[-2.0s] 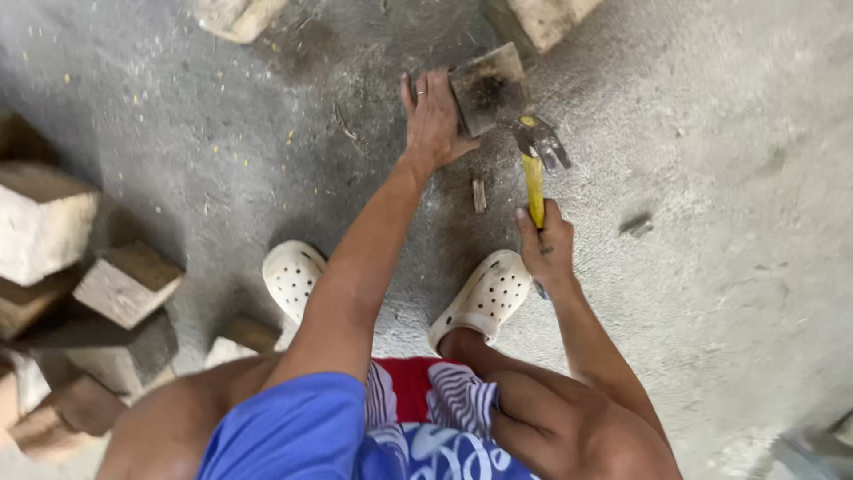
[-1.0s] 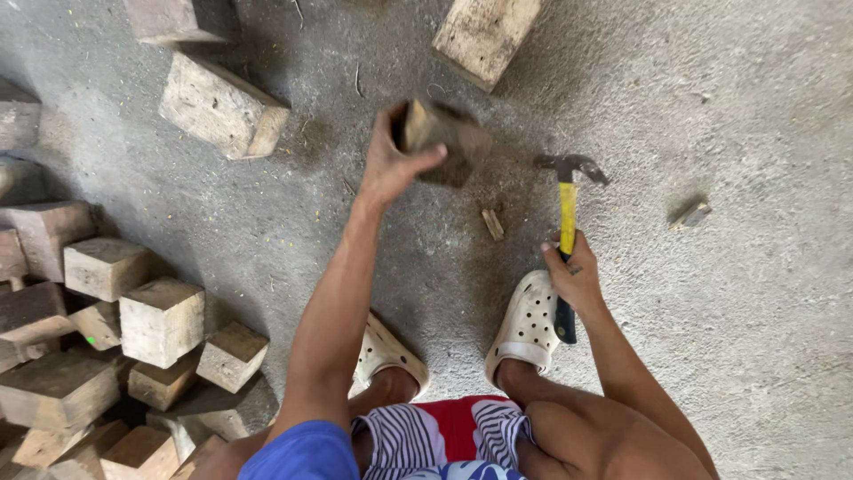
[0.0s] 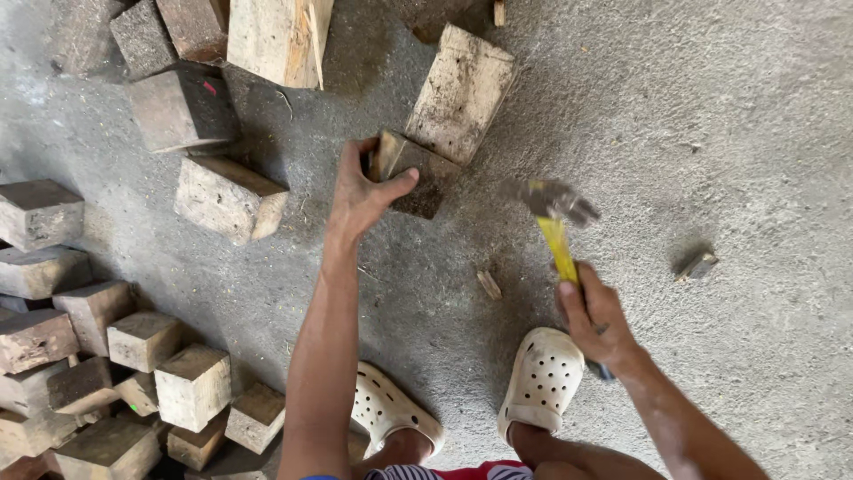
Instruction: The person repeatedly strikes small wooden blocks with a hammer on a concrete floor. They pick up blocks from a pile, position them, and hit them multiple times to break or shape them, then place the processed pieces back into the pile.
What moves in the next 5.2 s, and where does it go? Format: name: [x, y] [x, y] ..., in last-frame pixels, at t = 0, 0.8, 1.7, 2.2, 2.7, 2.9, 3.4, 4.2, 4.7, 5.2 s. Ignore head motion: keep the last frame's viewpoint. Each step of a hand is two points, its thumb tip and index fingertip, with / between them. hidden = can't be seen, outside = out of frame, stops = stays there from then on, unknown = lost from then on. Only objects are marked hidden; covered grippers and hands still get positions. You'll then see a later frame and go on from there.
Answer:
claw hammer with yellow and black handle: [560, 252] [494, 193] [517, 164] [521, 153] [531, 151] [534, 148] [538, 158] [570, 278] [515, 218] [519, 227]
small dark-stained wooden block: [414, 175] [411, 182] [418, 179] [424, 207] [431, 196] [431, 190] [444, 186] [454, 166] stops
left hand: [415, 175]/[374, 140] [414, 188]/[376, 149] [426, 188]/[366, 134] [426, 239]/[380, 162] [442, 251]/[370, 168] [453, 246]/[363, 178] [471, 219]/[404, 181] [477, 216]/[412, 172] stops
right hand: [566, 283]/[554, 274] [502, 207]/[506, 213] [515, 196]/[528, 202] [526, 184]/[542, 188] [528, 179]/[544, 185] [532, 177]/[547, 184] [530, 176]/[544, 185] [537, 302]/[525, 273] [515, 257]/[529, 257] [518, 249]/[530, 251]

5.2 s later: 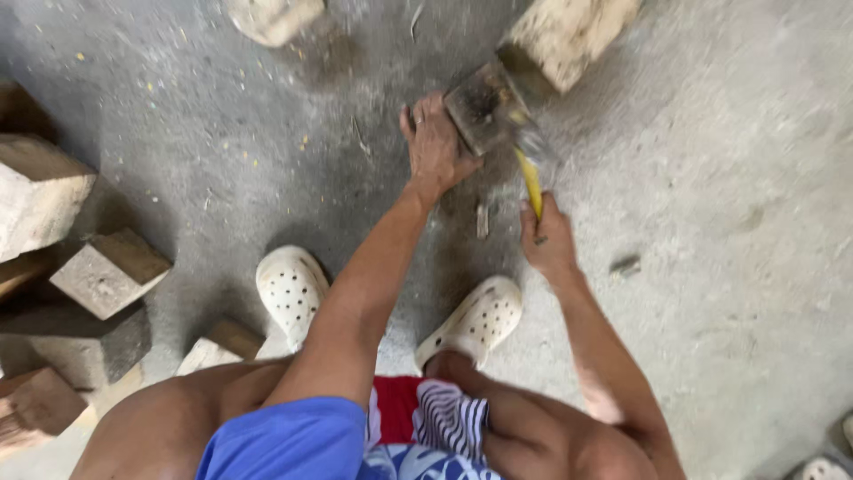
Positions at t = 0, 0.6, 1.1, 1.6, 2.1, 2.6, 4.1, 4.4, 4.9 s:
claw hammer with yellow and black handle: [532, 184] [562, 204] [772, 429] [641, 222] [538, 181] [525, 208] [526, 245] [670, 270] [632, 237]
small dark-stained wooden block: [485, 107] [489, 100] [485, 98] [492, 124] [495, 105] [488, 117] [472, 129] [475, 123] [475, 120]
left hand: [481, 159]/[441, 84] [482, 158]/[446, 82] [480, 158]/[436, 86] [480, 178]/[446, 99] [477, 175]/[448, 98] [477, 167]/[446, 90] [463, 168]/[438, 63] [462, 162]/[447, 82] [464, 163]/[444, 86]
right hand: [524, 204]/[532, 209] [531, 211]/[527, 212] [605, 258]/[590, 250] [585, 232]/[575, 236] [518, 222]/[522, 228] [504, 210]/[506, 219] [517, 257]/[516, 260] [619, 299]/[625, 262] [587, 245]/[583, 223]

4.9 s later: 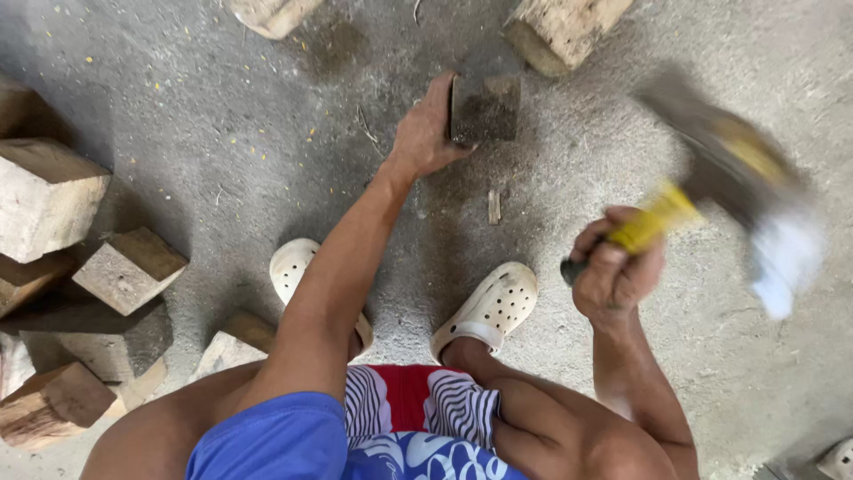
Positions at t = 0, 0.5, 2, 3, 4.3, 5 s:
claw hammer with yellow and black handle: [649, 224] [639, 187] [572, 182] [528, 188] [540, 177] [539, 191]
right hand: [603, 234]/[598, 211] [609, 220]/[595, 208] [560, 211]/[555, 213] [521, 201]/[533, 196] [537, 206]/[545, 213] [536, 216]/[540, 223]

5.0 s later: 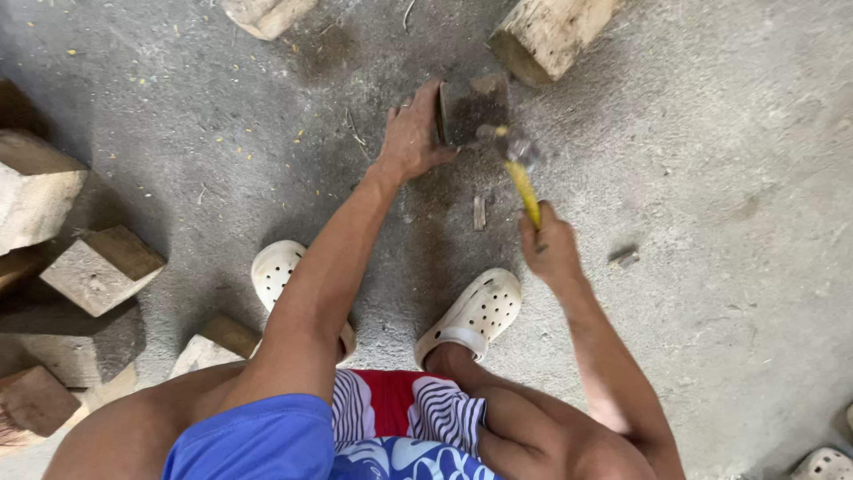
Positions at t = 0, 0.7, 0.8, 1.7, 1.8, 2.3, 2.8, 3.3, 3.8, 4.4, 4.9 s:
claw hammer with yellow and black handle: [525, 193] [524, 196] [531, 178] [548, 188] [510, 196] [532, 139] [562, 160] [507, 183] [530, 152] [515, 167] [538, 143]
right hand: [521, 217]/[525, 225] [518, 211]/[524, 215] [531, 208]/[530, 220] [536, 210]/[537, 212] [509, 215]/[518, 217] [532, 168]/[534, 179] [542, 187]/[543, 190] [505, 204]/[514, 205] [530, 179]/[536, 193] [514, 192]/[528, 201] [535, 174]/[540, 184]

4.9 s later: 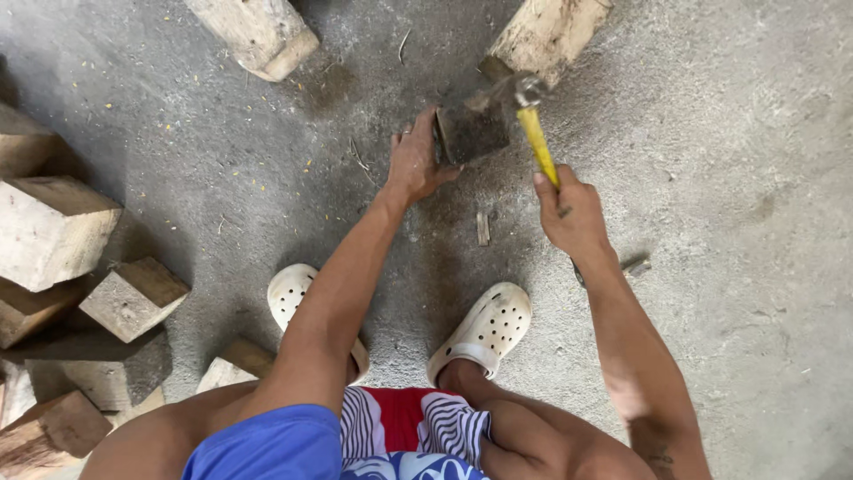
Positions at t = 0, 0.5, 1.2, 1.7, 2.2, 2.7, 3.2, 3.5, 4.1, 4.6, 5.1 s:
claw hammer with yellow and black handle: [540, 149] [555, 174] [556, 211] [533, 205] [543, 200] [524, 205] [533, 203] [543, 185] [585, 220] [547, 205] [536, 233]
small dark-stained wooden block: [471, 129] [470, 131] [476, 128] [476, 132] [476, 138] [474, 131] [475, 131] [474, 133] [490, 166] stops
left hand: [455, 171]/[434, 104] [455, 173]/[436, 107] [457, 176]/[440, 107] [457, 176]/[440, 106] [458, 180]/[438, 112] [458, 175]/[438, 107] [460, 178]/[440, 111] [468, 184]/[434, 125] [478, 212]/[465, 128] [483, 204]/[465, 130] [487, 204]/[466, 132]
right hand: [539, 180]/[545, 189] [549, 204]/[548, 214] [547, 228]/[546, 241] [527, 225]/[532, 235] [535, 220]/[541, 228] [520, 224]/[531, 231] [525, 223]/[532, 236] [538, 214]/[546, 232] [565, 236]/[559, 241] [538, 226]/[547, 236] [522, 245]/[524, 241]

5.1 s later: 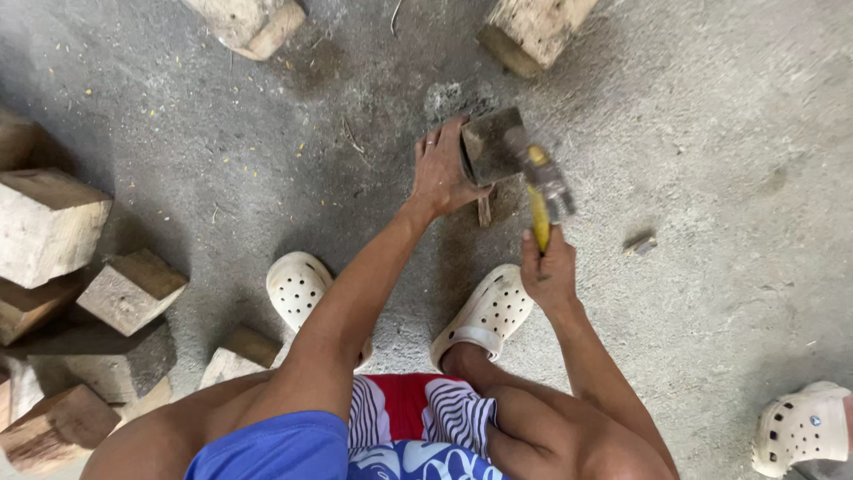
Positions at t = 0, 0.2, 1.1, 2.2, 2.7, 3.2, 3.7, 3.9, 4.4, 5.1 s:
claw hammer with yellow and black handle: [540, 217] [542, 185] [570, 230] [547, 219] [532, 239] [514, 218] [494, 193] [435, 143] outside outside
small dark-stained wooden block: [494, 145] [495, 140] [493, 138] [502, 144] [353, 109] outside outside stops
left hand: [488, 188]/[464, 113] [487, 189]/[464, 114] [485, 189]/[459, 113] [492, 192]/[464, 117] [355, 146]/[394, 60] outside [51, 222]/outside [367, 229]/[370, 175] [12, 86]/[37, 84] outside
right hand: [525, 230]/[527, 226] [533, 209]/[541, 219] [554, 247]/[558, 256] [542, 241]/[549, 245] [504, 247]/[511, 246] unknown

